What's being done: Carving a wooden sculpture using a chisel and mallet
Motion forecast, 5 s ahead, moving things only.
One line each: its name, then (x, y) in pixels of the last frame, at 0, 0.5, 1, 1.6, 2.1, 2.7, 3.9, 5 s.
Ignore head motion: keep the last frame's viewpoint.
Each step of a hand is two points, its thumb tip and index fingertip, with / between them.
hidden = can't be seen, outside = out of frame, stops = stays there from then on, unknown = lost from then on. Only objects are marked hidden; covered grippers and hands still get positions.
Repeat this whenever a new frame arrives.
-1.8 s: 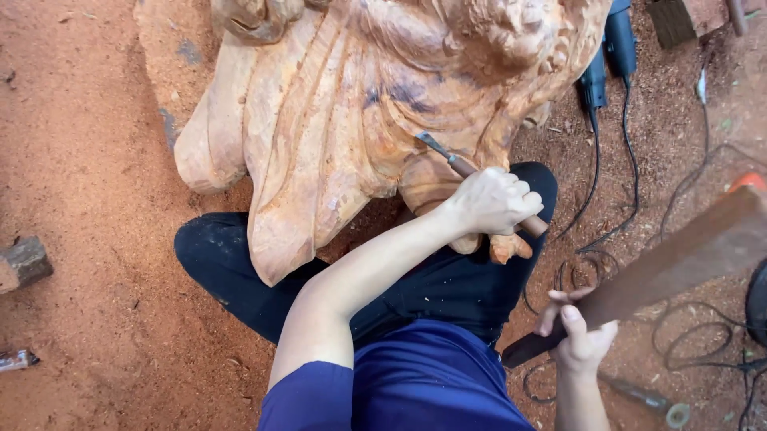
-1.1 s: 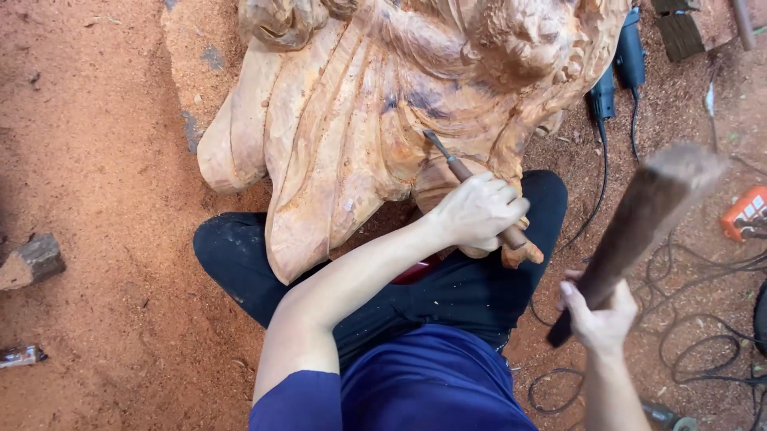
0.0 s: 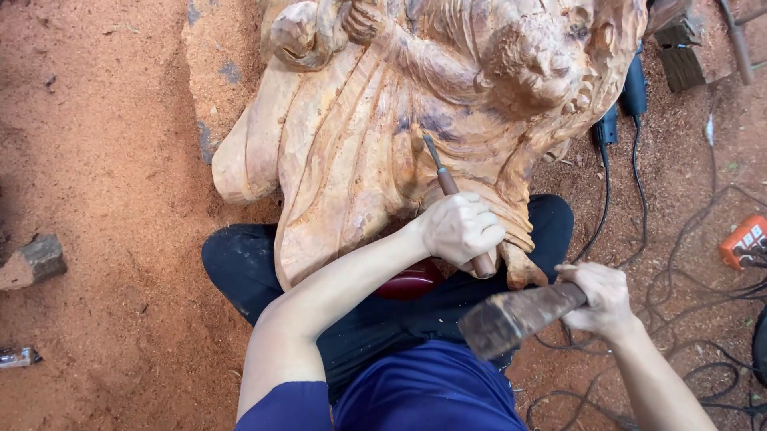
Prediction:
wooden-handled chisel: (458, 204) (444, 203) (552, 158) (548, 159) (539, 130) (523, 109) (521, 127) (503, 144)
long dark wooden mallet: (527, 314) (521, 288) (737, 248) (689, 209) (718, 216) (671, 68) (746, 160) (646, 121)
left hand: (496, 259)/(483, 239) (477, 240)/(461, 234) (614, 153)/(605, 147) (607, 146)/(596, 154) (618, 129)/(592, 96) (572, 94)/(551, 67) (564, 128)/(552, 98) (557, 127)/(537, 136)
right hand: (554, 296)/(559, 280) (556, 304)/(569, 285) (669, 274)/(701, 254) (616, 238)/(614, 222) (680, 206)/(703, 187) (699, 118)/(727, 100) (731, 130)/(750, 105) (661, 172)/(701, 150)

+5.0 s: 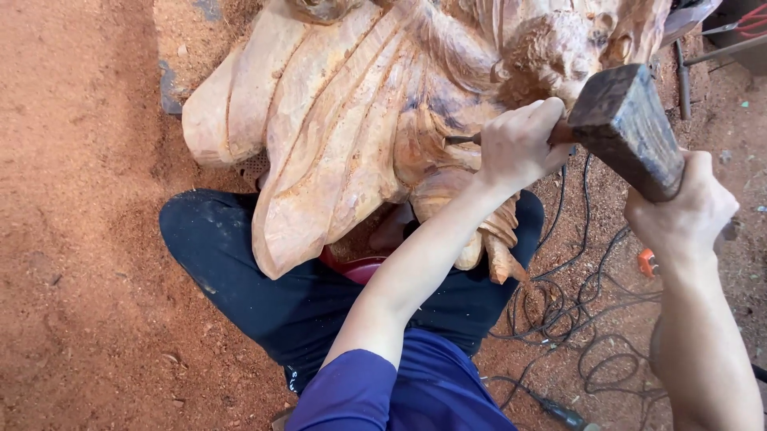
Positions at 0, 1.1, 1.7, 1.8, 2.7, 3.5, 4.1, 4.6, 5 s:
wooden-handled chisel: (518, 135) (527, 134) (532, 149) (530, 145) (526, 104) (511, 131) (179, 344) (214, 296) (225, 326)
long dark wooden mallet: (635, 134) (660, 146) (646, 154) (642, 157) (664, 103) (627, 135) (540, 296) (546, 293) (562, 311)
left hand: (575, 125)/(552, 132) (586, 119)/(560, 135) (585, 142)/(579, 147) (593, 143)/(578, 147) (582, 83)/(566, 81) (564, 118)/(541, 133) (217, 285)/(194, 311) (230, 271)/(224, 285) (288, 359)/(282, 383)
right hand: (640, 183)/(677, 166) (635, 183)/(667, 175) (624, 198)/(656, 200) (625, 204)/(659, 203) (657, 168)/(691, 162) (627, 196)/(662, 185) (531, 291)/(526, 280) (531, 288)/(530, 282) (541, 305)/(544, 302)

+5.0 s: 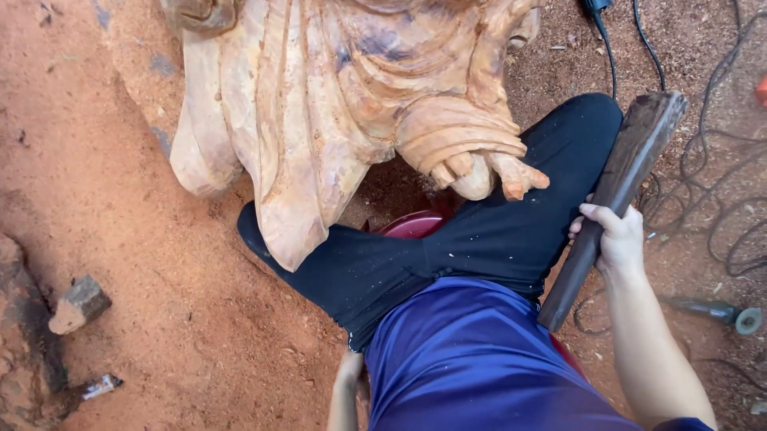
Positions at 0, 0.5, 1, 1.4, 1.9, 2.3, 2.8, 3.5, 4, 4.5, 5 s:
wooden-handled chisel: (292, 321) (316, 342) (291, 238) (344, 159) (358, 162) (343, 156) (337, 157) (365, 164) (452, 161) (426, 136) (448, 190)
long dark wooden mallet: (612, 206) (566, 180) (619, 147) (494, 67) (516, 105) (493, 87) (308, 122) (457, 81) (740, 133) (610, 94) (658, 118)
left hand: (365, 332)/(369, 352) (329, 327)/(327, 348) (298, 229)/(303, 224) (356, 149)/(341, 148) (365, 153)/(355, 151) (347, 147)/(353, 150) (346, 148)/(341, 142) (378, 151)/(389, 160) (512, 155)/(486, 155) (458, 110)/(447, 124) (491, 179)/(480, 188)
right hand: (583, 208)/(589, 203) (544, 185)/(559, 181) (583, 174)/(609, 176) (553, 136)/(565, 75) (404, 110)/(406, 102) (377, 99)/(384, 86) (361, 133)/(360, 90) (420, 86)/(415, 68) (691, 156)/(705, 124) (617, 146)/(664, 92) (599, 168)/(634, 129)

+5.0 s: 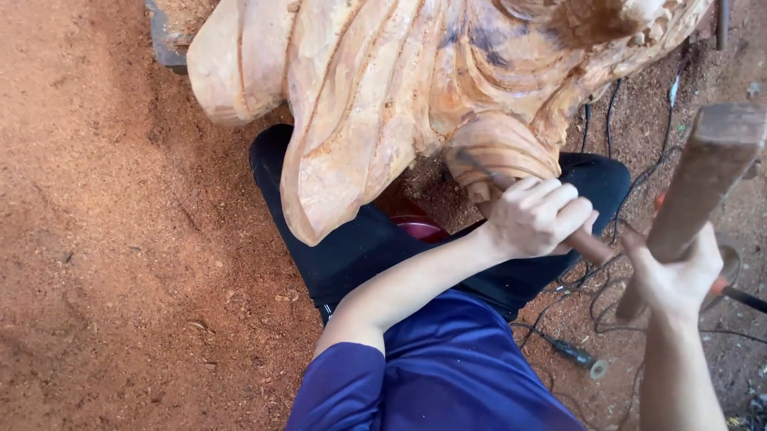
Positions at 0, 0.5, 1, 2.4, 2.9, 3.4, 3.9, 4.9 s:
wooden-handled chisel: (536, 208) (488, 209) (492, 214) (356, 247) (356, 242) (364, 225) (514, 276) (441, 193)
long dark wooden mallet: (693, 204) (555, 313) (545, 283) (581, 259) (582, 258) (590, 255) (596, 258) (530, 381)
left hand: (598, 212)/(571, 216) (540, 226)/(509, 223) (534, 234)/(498, 233) (398, 233)/(378, 233) (401, 225)/(378, 225) (402, 216)/(378, 213) (515, 291)/(535, 290) (443, 196)/(437, 201)
right hand: (628, 228)/(666, 205) (563, 298)/(572, 273) (550, 285)/(565, 281) (569, 246)/(578, 247) (574, 247)/(575, 238) (580, 250)/(579, 239) (583, 253)/(582, 240) (537, 382)/(512, 362)

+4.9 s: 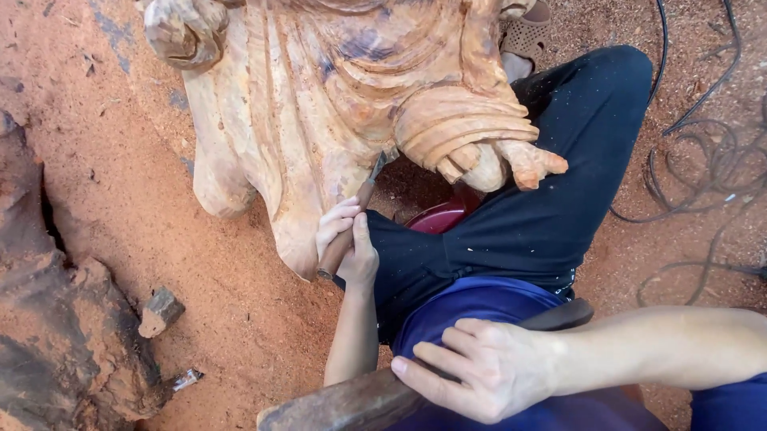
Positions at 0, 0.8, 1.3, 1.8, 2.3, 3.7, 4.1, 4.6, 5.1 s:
wooden-handled chisel: (352, 215) (377, 211) (367, 206) (364, 212) (451, 261) (216, 307) (207, 268) (197, 257) (205, 237)
long dark wooden mallet: (419, 377) (424, 328) (389, 342) (397, 284) (629, 161) (705, 115) (684, 126) (689, 160) (672, 154)
left hand: (358, 216)/(348, 225) (387, 202)/(380, 210) (381, 196)/(370, 208) (377, 196)/(367, 204) (466, 290)/(481, 264) (195, 325)/(214, 301) (190, 280)/(194, 275) (199, 255)/(202, 257) (209, 227)/(208, 232)
right hand: (430, 377)/(397, 362) (435, 328)/(430, 308) (424, 350)/(414, 318) (435, 316)/(422, 265) (620, 254)/(642, 162) (646, 177)/(654, 168) (638, 177)/(658, 172) (643, 204)/(659, 201) (631, 196)/(645, 190)

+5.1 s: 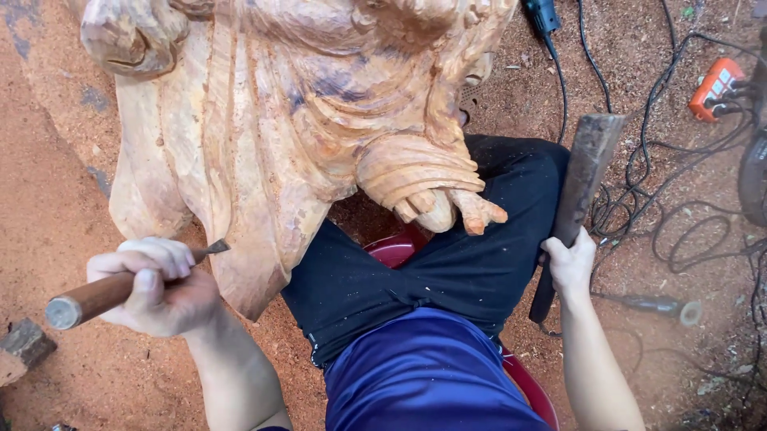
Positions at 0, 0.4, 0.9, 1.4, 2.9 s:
wooden-handled chisel: (140, 281) (136, 285) (104, 303) (90, 289) (97, 287)
long dark wooden mallet: (575, 213) (577, 213) (585, 217) (583, 216) (570, 192)
left hand: (148, 270)/(142, 275) (139, 277)/(140, 281) (99, 296)/(111, 295) (74, 281)/(83, 284) (73, 280)/(87, 290)
right hand: (546, 244)/(555, 240) (548, 244)/(557, 241) (555, 242)/(563, 241) (556, 241)/(563, 240) (545, 224)/(551, 221)

